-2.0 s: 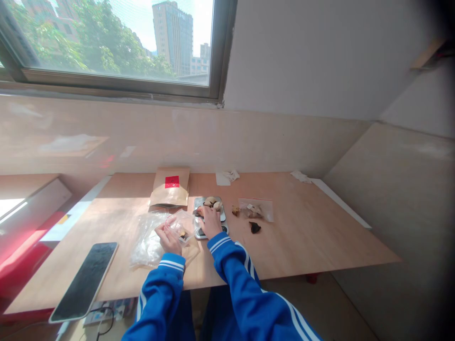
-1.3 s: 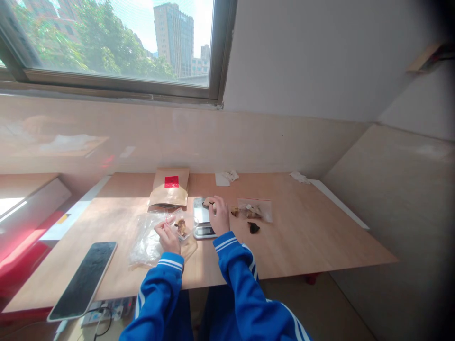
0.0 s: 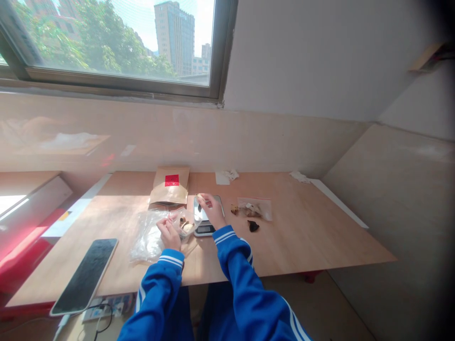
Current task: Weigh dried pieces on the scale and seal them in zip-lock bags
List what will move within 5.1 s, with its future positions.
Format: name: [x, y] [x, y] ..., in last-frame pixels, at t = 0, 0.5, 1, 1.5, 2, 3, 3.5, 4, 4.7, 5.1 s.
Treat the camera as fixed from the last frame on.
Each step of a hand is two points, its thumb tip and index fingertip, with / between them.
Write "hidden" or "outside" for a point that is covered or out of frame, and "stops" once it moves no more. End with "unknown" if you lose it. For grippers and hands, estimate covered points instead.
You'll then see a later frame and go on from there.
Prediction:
clear zip-lock bag with red seal: [181, 226] [183, 224] [201, 217] [210, 229] [204, 226] [212, 232] [214, 231] [214, 232] [214, 234] [212, 236]
pale round dried slice: [188, 228] [187, 225] [203, 216] [214, 231] [207, 226] [216, 234] [219, 234] [219, 233] [218, 237] [217, 237]
left hand: [166, 221]/[169, 220] [167, 223]/[167, 220] [183, 218]/[181, 213] [193, 233]/[200, 219] [187, 221]/[189, 222] [193, 221]/[203, 217] [191, 220]/[201, 224] [194, 224]/[197, 226] [193, 228]/[193, 226] [192, 229]/[191, 229]
right hand: [200, 201]/[198, 197] [188, 232]/[201, 214] [212, 220]/[214, 206] [226, 210]/[231, 204] [227, 218]/[219, 209] [233, 220]/[228, 217] [237, 217]/[232, 216] [236, 221]/[232, 219] [234, 225]/[231, 225] [234, 226]/[230, 226]

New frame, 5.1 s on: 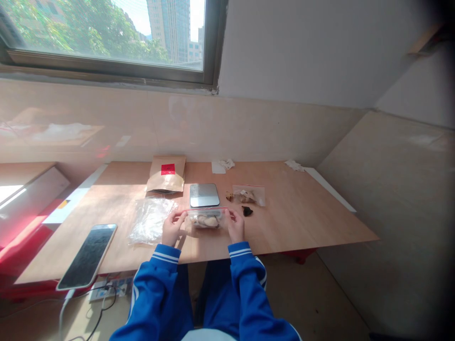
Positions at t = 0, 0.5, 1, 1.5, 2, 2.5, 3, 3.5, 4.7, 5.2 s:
clear zip-lock bag with red seal: [206, 220] [206, 222] [205, 223] [203, 225] [203, 226] stops
pale round dried slice: [211, 222] [212, 224] [211, 224] [210, 226] [209, 227] [209, 229] [208, 229] [209, 229] [209, 232] [208, 233]
left hand: [187, 214]/[186, 214] [190, 217]/[188, 217] [191, 219]/[189, 217] [192, 220]/[191, 220] [191, 222]/[189, 223] [192, 219]/[194, 219] [191, 219]/[191, 217] [191, 221]/[191, 220] [197, 222]/[195, 221] [198, 223]/[197, 221]
right hand: [227, 210]/[223, 211] [222, 214]/[222, 214] [221, 215]/[220, 212] [217, 216]/[216, 215] [217, 217]/[215, 217] [218, 216]/[215, 210] [213, 219]/[214, 216] [213, 219]/[214, 219] [210, 221]/[207, 219] [206, 223]/[205, 219]

